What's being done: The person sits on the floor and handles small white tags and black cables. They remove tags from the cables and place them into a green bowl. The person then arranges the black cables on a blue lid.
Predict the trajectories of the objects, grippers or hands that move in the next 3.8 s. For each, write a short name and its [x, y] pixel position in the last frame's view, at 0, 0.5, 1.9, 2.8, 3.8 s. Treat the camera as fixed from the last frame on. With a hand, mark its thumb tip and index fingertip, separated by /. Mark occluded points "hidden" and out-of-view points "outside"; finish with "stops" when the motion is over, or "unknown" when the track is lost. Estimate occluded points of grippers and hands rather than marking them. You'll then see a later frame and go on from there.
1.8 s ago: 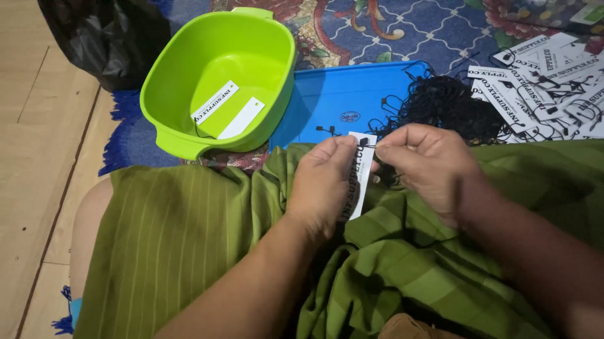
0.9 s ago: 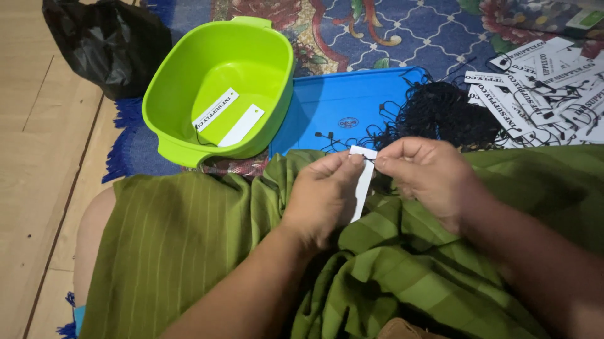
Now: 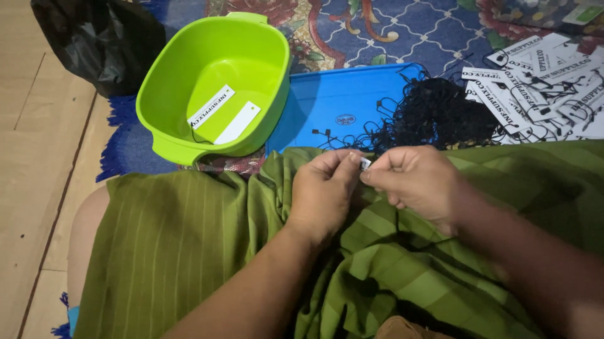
white paper tag: [364, 166] [365, 181] [529, 59] hidden hidden
white paper tag: [237, 123] [237, 123] [247, 116] [258, 116] [356, 128]
left hand: [355, 159]/[362, 160] [360, 157]/[365, 158] [249, 142]/[230, 117] [258, 139]/[227, 131] [380, 157]/[378, 153]
right hand: [370, 177]/[373, 182] [380, 172]/[375, 171] [488, 121]/[483, 118] [402, 163]/[396, 159] [384, 167]/[375, 166]

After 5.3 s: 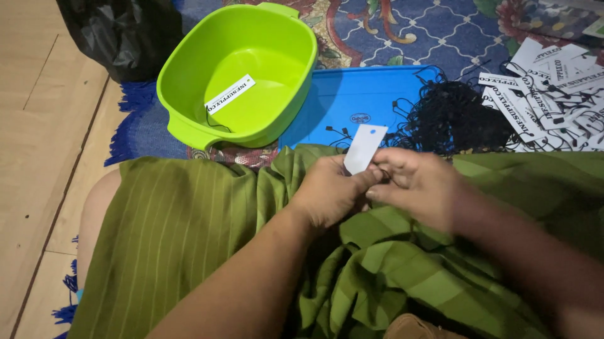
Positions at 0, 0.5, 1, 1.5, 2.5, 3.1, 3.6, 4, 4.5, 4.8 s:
white paper tag: [364, 149] [364, 150] [362, 148] [397, 176] [371, 194] [369, 200] [379, 206] [361, 171] [364, 192] [356, 187]
left hand: [375, 172]/[373, 177] [372, 175]/[369, 181] [371, 172]/[366, 180] [401, 182]/[394, 209] [375, 156]/[386, 162] [369, 168]/[372, 173] [392, 180]/[403, 162] [357, 150]/[374, 131] [371, 151]/[371, 155] [362, 146]/[362, 151]
right hand: [369, 200]/[358, 164] [423, 155]/[417, 145] [383, 183]/[372, 177] [416, 151]/[410, 142] [401, 159]/[399, 163] [388, 171]/[383, 141] [393, 162]/[391, 164] [425, 170]/[433, 179] [391, 137]/[382, 109] [380, 158]/[378, 157]

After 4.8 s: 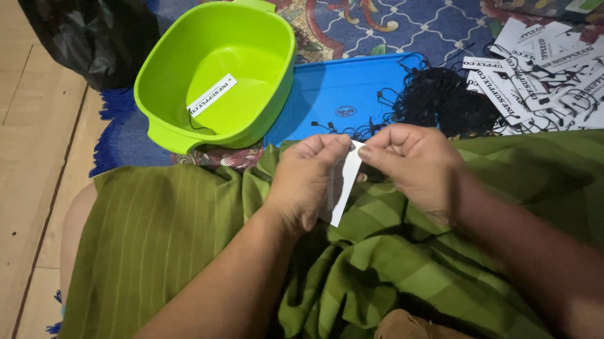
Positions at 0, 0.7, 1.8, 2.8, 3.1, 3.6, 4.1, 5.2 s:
white paper tag: [343, 183] [351, 187] [357, 174] [360, 174] [367, 166] [370, 180] [364, 182] hidden
left hand: [347, 141]/[348, 146] [354, 145]/[364, 142] [369, 168]/[357, 141] [360, 156]/[367, 152] [375, 174]/[344, 144] [369, 166]/[367, 148] [373, 165]/[368, 150] [363, 170]/[358, 156]
right hand: [365, 152]/[364, 151] [367, 159]/[367, 161] [380, 155]/[380, 159] [379, 161]/[378, 165] [380, 161]/[382, 167] [379, 160]/[383, 163] [382, 167]/[372, 162] [396, 163]/[374, 147]

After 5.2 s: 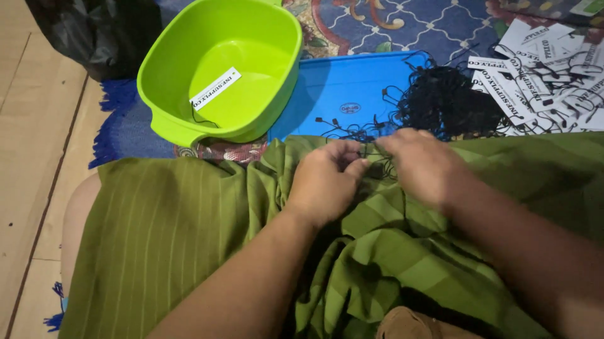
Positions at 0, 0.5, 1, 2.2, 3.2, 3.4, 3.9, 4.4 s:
white paper tag: [215, 89] [215, 89] [215, 89] [215, 89] [190, 85] [191, 79] [223, 106] [332, 70]
left hand: [364, 165]/[359, 152] [367, 171]/[372, 164] [366, 159]/[369, 160] [352, 145]/[346, 155] [207, 132]/[188, 71] [213, 102]/[170, 65] [228, 114]/[209, 112] [331, 67]/[316, 104]
right hand: [397, 160]/[375, 143] [381, 142]/[373, 141] [380, 153]/[368, 153] [382, 156]/[373, 148] [389, 155]/[386, 158] [388, 155]/[383, 160] [388, 157]/[384, 163] [398, 148]/[392, 146]

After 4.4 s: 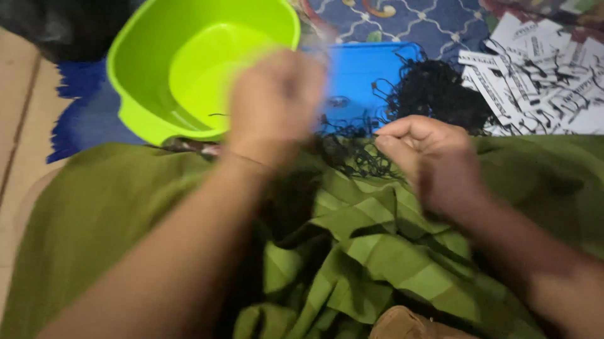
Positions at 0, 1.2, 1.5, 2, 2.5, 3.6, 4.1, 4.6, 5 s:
white paper tag: [319, 66] [371, 137] [362, 137] [358, 145] [344, 192] hidden [350, 150] [350, 143] [355, 141]
left hand: [317, 62]/[301, 100] [361, 147]/[374, 133] [353, 136]/[362, 143] [346, 134]/[350, 149] [365, 152]/[338, 120] [352, 148]/[350, 145] [340, 138]/[351, 145] [366, 140]/[349, 129] [349, 137]/[357, 128]
right hand: [384, 146]/[378, 144] [386, 147]/[376, 147] [373, 151]/[366, 154] [365, 154]/[359, 147] [368, 155]/[359, 152] [355, 165]/[356, 171] [368, 156]/[364, 158] [363, 148]/[357, 146] [367, 154]/[359, 156]

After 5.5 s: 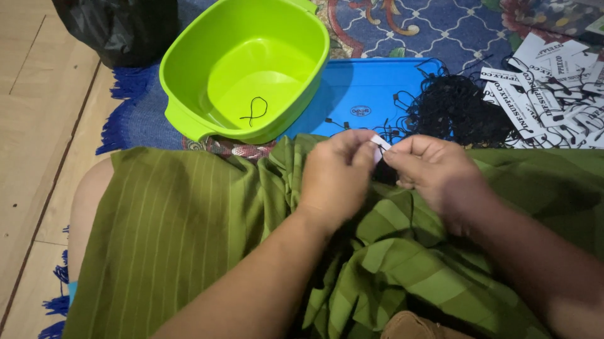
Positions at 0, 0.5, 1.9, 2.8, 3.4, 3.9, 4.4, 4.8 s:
white paper tag: [379, 148] [380, 141] hidden [375, 137] [372, 154] [370, 168] [381, 151] [391, 142]
left hand: [370, 149]/[378, 141] [388, 145]/[377, 140] [387, 147]/[383, 144] [386, 140]/[376, 131] [378, 140]/[380, 143] [371, 141]/[376, 143] [365, 144]/[370, 137] [356, 157]/[356, 147]
right hand: [389, 161]/[386, 163] [385, 153]/[380, 159] [384, 156]/[382, 156] [384, 153]/[385, 151] [386, 151]/[379, 147] [389, 153]/[388, 145] [408, 150]/[399, 143] [431, 133]/[427, 131]

